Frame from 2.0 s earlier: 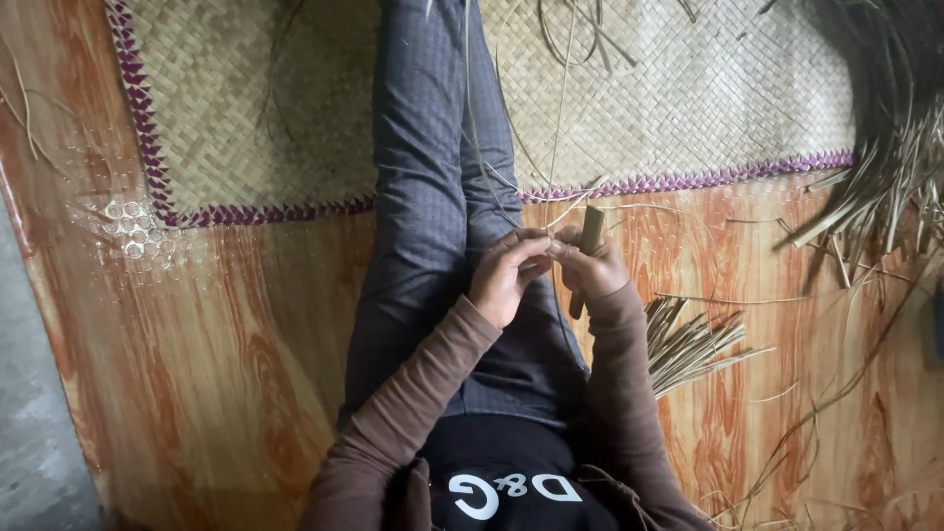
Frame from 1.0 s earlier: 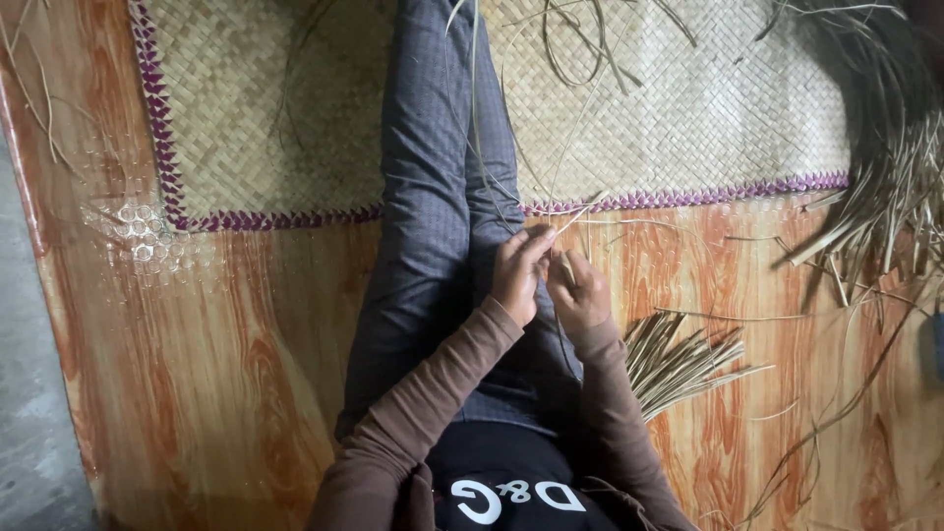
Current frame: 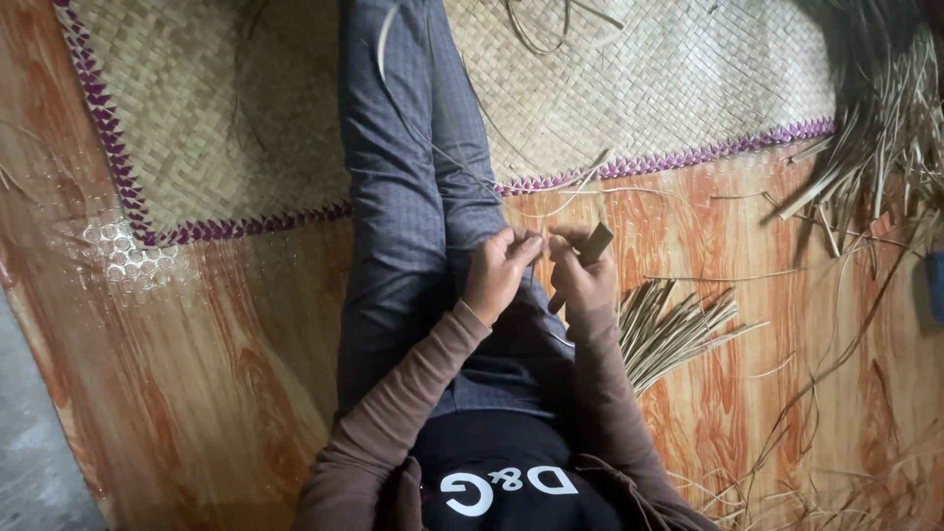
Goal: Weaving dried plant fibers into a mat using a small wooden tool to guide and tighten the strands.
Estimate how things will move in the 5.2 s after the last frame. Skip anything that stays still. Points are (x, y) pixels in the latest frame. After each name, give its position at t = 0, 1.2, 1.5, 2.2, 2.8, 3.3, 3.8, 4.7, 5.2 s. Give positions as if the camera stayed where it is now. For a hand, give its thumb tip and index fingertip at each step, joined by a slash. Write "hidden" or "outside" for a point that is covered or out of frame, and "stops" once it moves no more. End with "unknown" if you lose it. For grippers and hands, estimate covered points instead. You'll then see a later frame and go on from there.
flat wooden stick tool: (581, 265) (571, 267) (566, 266) (572, 268) (571, 276) (567, 273) (566, 261) (549, 260) (556, 273)
long thin dried fiber strip: (544, 239) (539, 243) (540, 245) (542, 267) (538, 249) (531, 246) (534, 247) (535, 235) (536, 237)
left hand: (541, 240)/(540, 240) (538, 247)/(536, 250) (545, 250)/(540, 256) (540, 297)/(538, 304) (514, 151)/(511, 151) (532, 229)/(529, 237) (537, 240)/(536, 241) (544, 223)/(544, 229) (537, 225)/(541, 226)
right hand: (556, 242)/(556, 234) (553, 243)/(547, 239) (553, 241)/(548, 236) (557, 246)/(548, 240) (543, 259)/(541, 257) (539, 258)/(537, 254) (538, 249)/(533, 252) (532, 265)/(526, 265) (533, 273)/(531, 272)

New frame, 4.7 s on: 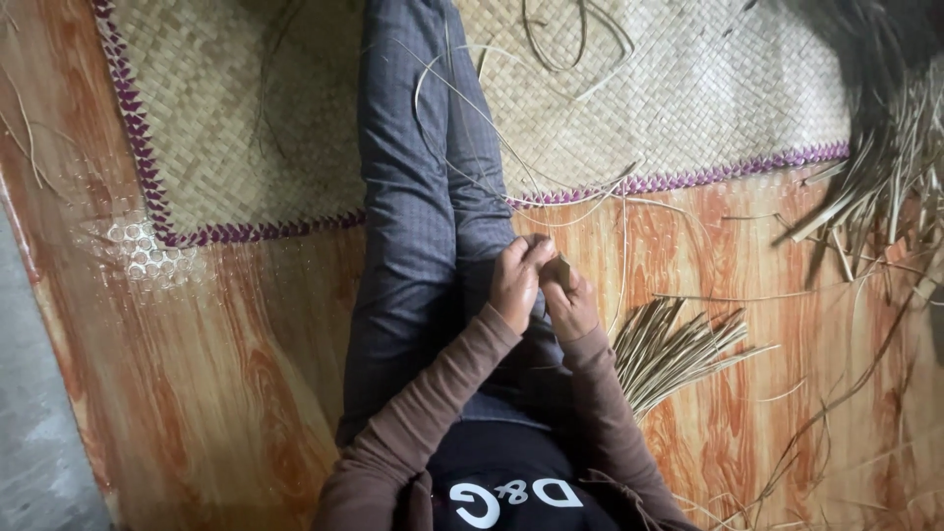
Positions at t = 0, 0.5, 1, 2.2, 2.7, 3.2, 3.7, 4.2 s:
flat wooden stick tool: (561, 276) (567, 289) (570, 276) (575, 319) (600, 257) (585, 274) (569, 273) (566, 275)
long thin dried fiber strip: (547, 251) (548, 252) (549, 256) (543, 234) (552, 239) (553, 247) (550, 249) (540, 230)
left hand: (556, 240)/(556, 245) (550, 241)/(553, 242) (551, 253)/(550, 251) (545, 220)/(544, 221) (557, 232)/(553, 228) (556, 246)/(554, 244) (553, 243)/(551, 243) (547, 184)/(545, 181)
right hand: (544, 280)/(537, 279) (545, 288)/(542, 286) (549, 272)/(545, 284) (554, 323)/(548, 323) (557, 242)/(562, 247) (557, 256)/(555, 260) (554, 251)/(544, 262) (542, 275)/(538, 272)

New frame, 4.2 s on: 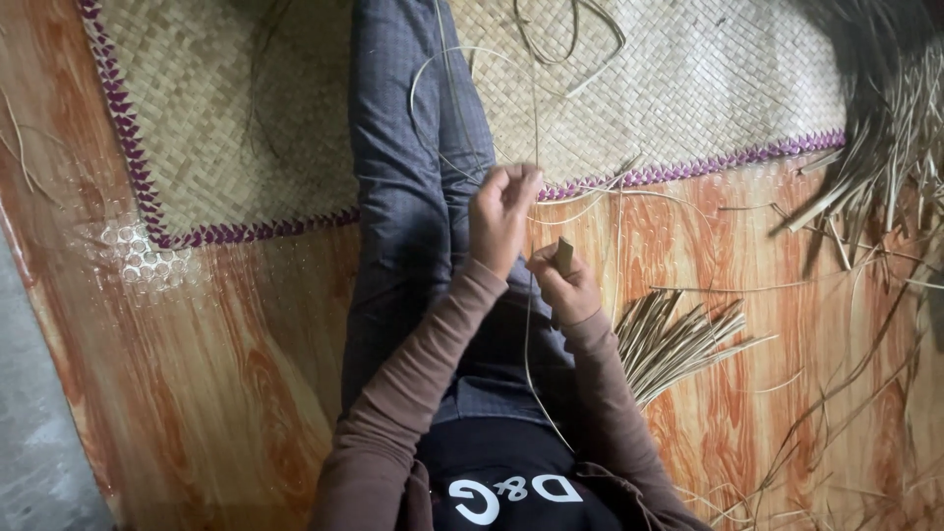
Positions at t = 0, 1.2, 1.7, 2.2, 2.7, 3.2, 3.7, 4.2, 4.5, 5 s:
flat wooden stick tool: (562, 267) (562, 259) (564, 267) (574, 277) (587, 276) (580, 273) (579, 279) (576, 273) (573, 273) (606, 265)
long thin dried fiber strip: (534, 221) (543, 240) (546, 234) (551, 247) (555, 250) (558, 256) (557, 253) (555, 258) (553, 261) (548, 274)
left hand: (539, 175)/(538, 172) (544, 234)/(541, 235) (552, 224)/(551, 230) (554, 239)/(554, 242) (552, 256)/(550, 259) (556, 261)/(554, 265) (554, 257)/(554, 262) (558, 265)/(555, 269) (553, 271)/(550, 273) (546, 276)/(545, 278)
right hand: (537, 267)/(533, 265) (540, 250)/(537, 250) (549, 263)/(545, 268) (558, 254)/(551, 261) (564, 251)/(564, 256) (563, 251)/(563, 258) (561, 251)/(559, 253) (563, 242)/(563, 243) (560, 242)/(560, 239) (596, 235)/(591, 238)

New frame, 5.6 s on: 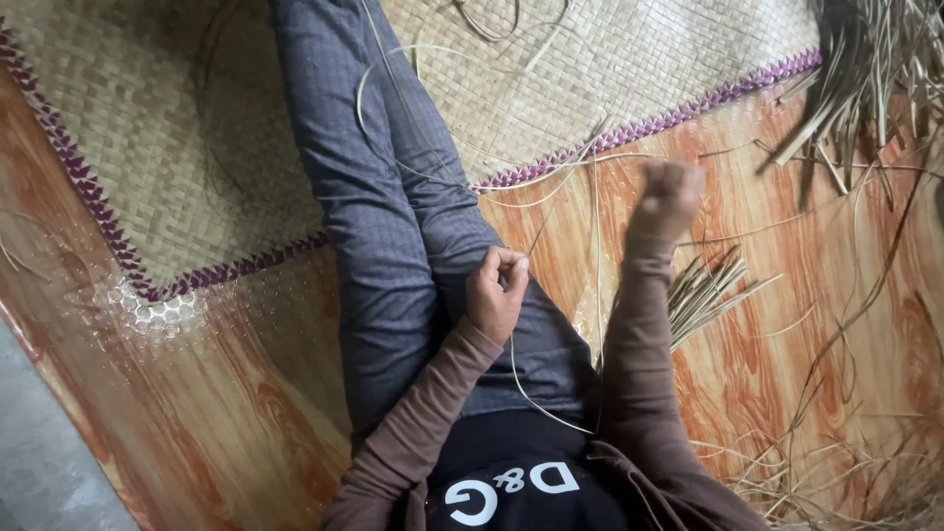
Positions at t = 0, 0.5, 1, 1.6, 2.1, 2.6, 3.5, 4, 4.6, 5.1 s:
flat wooden stick tool: (673, 192) (564, 261) (552, 235) (569, 262) (548, 252) (533, 259) (547, 257) (533, 266) (558, 258) (558, 256)
long thin dried fiber strip: (525, 261) (524, 249) (523, 236) (520, 242) (517, 244) (502, 232) (516, 243) (509, 232) (520, 236) (525, 239)
left hand: (525, 263)/(524, 261) (526, 253)/(524, 256) (529, 235)/(524, 224) (502, 209)/(512, 218) (516, 241)/(517, 243) (505, 220)/(506, 221) (517, 240)/(517, 241) (508, 220)/(511, 222) (519, 247)/(521, 245) (525, 248)/(528, 250)
right hand: (650, 157)/(653, 187) (527, 243)/(530, 239) (527, 251)/(526, 238) (532, 259)/(534, 257) (522, 256)/(519, 260) (510, 263)/(511, 270) (520, 260)/(520, 266) (514, 265)/(512, 265) (528, 242)/(528, 238) (533, 238)/(536, 240)

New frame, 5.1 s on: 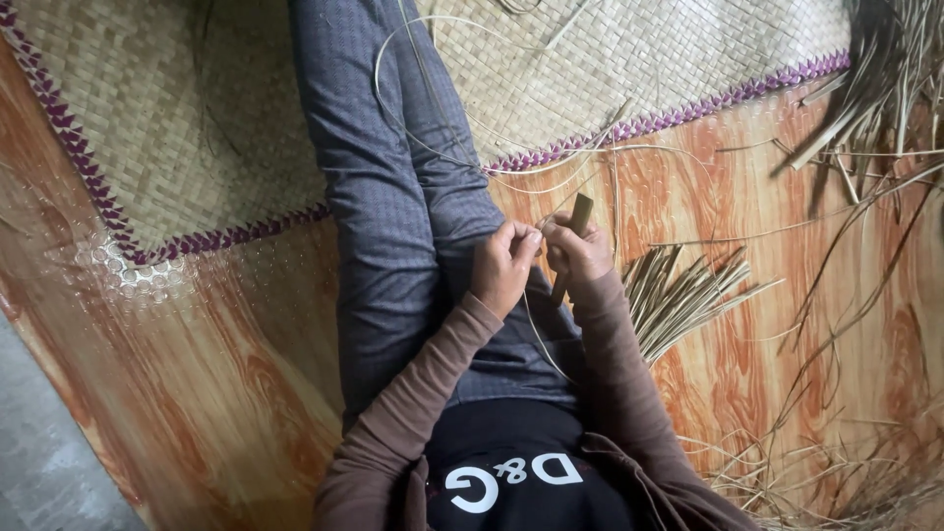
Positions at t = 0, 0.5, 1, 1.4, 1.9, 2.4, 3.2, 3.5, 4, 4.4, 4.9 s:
flat wooden stick tool: (571, 248) (572, 249) (573, 251) (568, 251) (570, 246) (570, 240) (558, 236) (551, 237) (544, 240) (540, 254) (547, 276)
long thin dried fiber strip: (538, 229) (540, 231) (536, 230) (540, 232) (542, 239) (525, 230) (537, 228) (534, 227) (527, 222) (522, 217) (519, 202)
left hand: (537, 237)/(540, 239) (541, 242)/(542, 242) (536, 241)/(539, 241) (540, 241)/(542, 242) (542, 249)/(543, 250) (524, 209)/(521, 218) (539, 227)/(537, 228) (536, 226)/(538, 226) (532, 213)/(533, 213) (526, 207)/(526, 210) (521, 193)/(523, 191)
right hand: (547, 228)/(550, 231) (548, 227)/(550, 232) (538, 231)/(545, 239) (546, 227)/(542, 230) (548, 228)/(541, 224) (541, 251)/(536, 242) (535, 235)/(529, 239) (537, 239)/(537, 244) (534, 247)/(532, 233) (531, 259)/(531, 256) (536, 280)/(540, 279)

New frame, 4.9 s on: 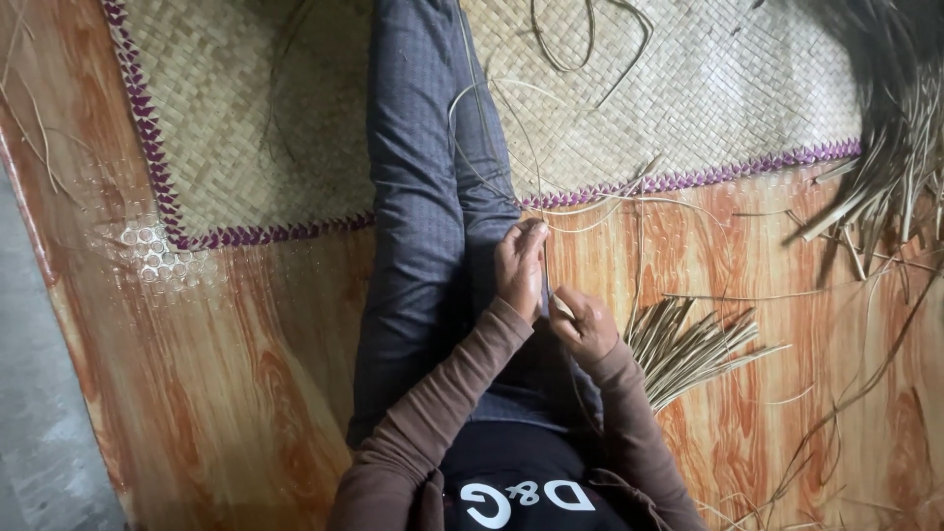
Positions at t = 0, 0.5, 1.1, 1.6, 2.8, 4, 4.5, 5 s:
flat wooden stick tool: (562, 308) (600, 253) (590, 272) (591, 260) (578, 300) (589, 301) (586, 300) (572, 294)
long thin dried fiber strip: (543, 236) (566, 246) (559, 253) (563, 252) (547, 235) (555, 290) (555, 289) (549, 283)
left hand: (547, 228)/(548, 226) (568, 242)/(565, 240) (560, 243)/(560, 251) (566, 251)/(560, 247) (550, 215)/(549, 220) (551, 272)/(550, 279) stops
right hand: (552, 311)/(555, 311) (554, 259)/(563, 249) (569, 257)/(564, 259) (562, 258)/(557, 257) (565, 307)/(557, 313) (560, 298)/(559, 299) (562, 297)/(556, 295) (550, 292)/(547, 294)

